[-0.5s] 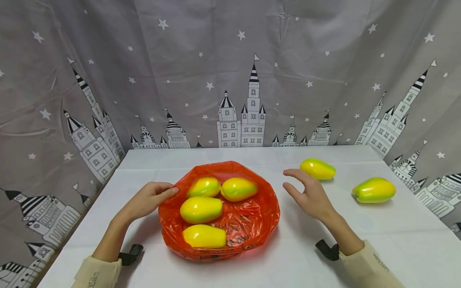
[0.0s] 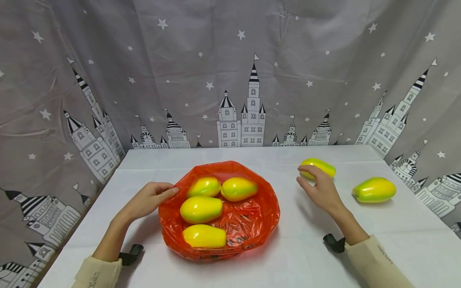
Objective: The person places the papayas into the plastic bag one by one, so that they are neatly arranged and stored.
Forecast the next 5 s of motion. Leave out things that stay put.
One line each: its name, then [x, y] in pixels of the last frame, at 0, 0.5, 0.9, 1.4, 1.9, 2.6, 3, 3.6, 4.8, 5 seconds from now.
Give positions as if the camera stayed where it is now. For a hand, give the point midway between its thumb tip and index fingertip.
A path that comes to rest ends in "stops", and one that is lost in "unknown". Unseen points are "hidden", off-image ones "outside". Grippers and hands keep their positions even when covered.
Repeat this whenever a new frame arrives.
yellow-green papaya: [318, 169] [318, 169] [318, 169] [315, 169] [315, 172] [315, 174] [316, 177] stops
right hand: [289, 173] [295, 169] [296, 167] [295, 167] [300, 167] [300, 168] [302, 169] [301, 173] stops

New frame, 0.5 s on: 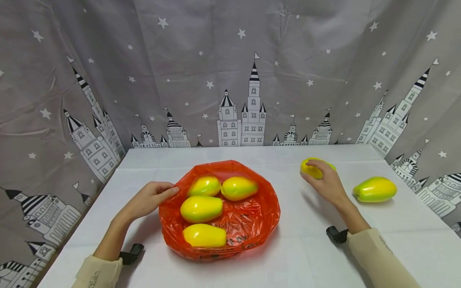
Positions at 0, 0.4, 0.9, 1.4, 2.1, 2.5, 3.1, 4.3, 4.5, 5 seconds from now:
yellow-green papaya: [318, 169] [318, 169] [316, 169] [315, 172] [316, 174] stops
right hand: [295, 169] [297, 167] [296, 166] [300, 166] [300, 167] [302, 168] [301, 173] [304, 173] [304, 171] [301, 169]

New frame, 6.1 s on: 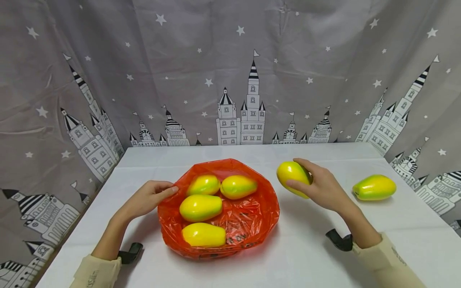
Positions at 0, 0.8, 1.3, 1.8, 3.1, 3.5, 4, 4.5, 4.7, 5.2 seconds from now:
yellow-green papaya: [295, 178] [283, 187] [271, 191] [256, 198] [241, 202] [241, 203] [236, 209] [240, 216] [241, 216] [241, 211]
left hand: [171, 191] [171, 190] [171, 191] [171, 191] [172, 191] [172, 191] [168, 195] [169, 202] [169, 202] [170, 198]
right hand: [280, 171] [268, 180] [255, 188] [240, 195] [226, 200] [226, 201] [222, 207] [225, 214] [226, 214] [226, 209]

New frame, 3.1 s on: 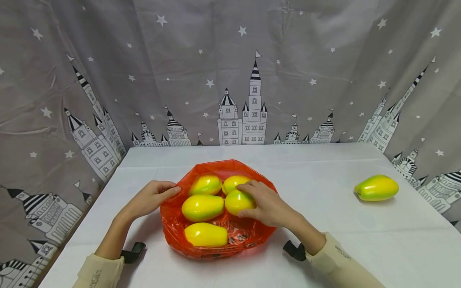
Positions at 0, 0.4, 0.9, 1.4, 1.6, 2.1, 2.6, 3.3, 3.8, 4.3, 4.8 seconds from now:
yellow-green papaya: [243, 202] [242, 204] [238, 207] [241, 214] [242, 214] [242, 210] stops
left hand: [173, 191] [174, 191] [170, 195] [171, 202] [171, 202] [171, 198] stops
right hand: [228, 200] [228, 201] [224, 207] [227, 214] [227, 214] [228, 210] [228, 208] [231, 206] [245, 208] [264, 203] [278, 202]

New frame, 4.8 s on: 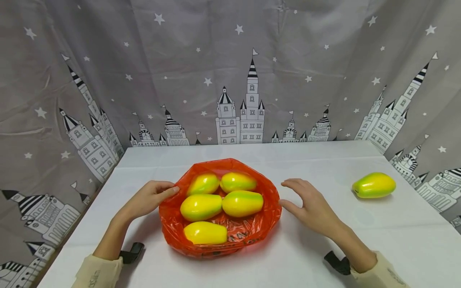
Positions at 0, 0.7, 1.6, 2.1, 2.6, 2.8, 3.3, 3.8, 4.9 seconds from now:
right hand: [272, 193] [303, 198] [339, 192] [355, 189] [357, 186] [353, 185] [353, 186] [359, 184] [355, 185]

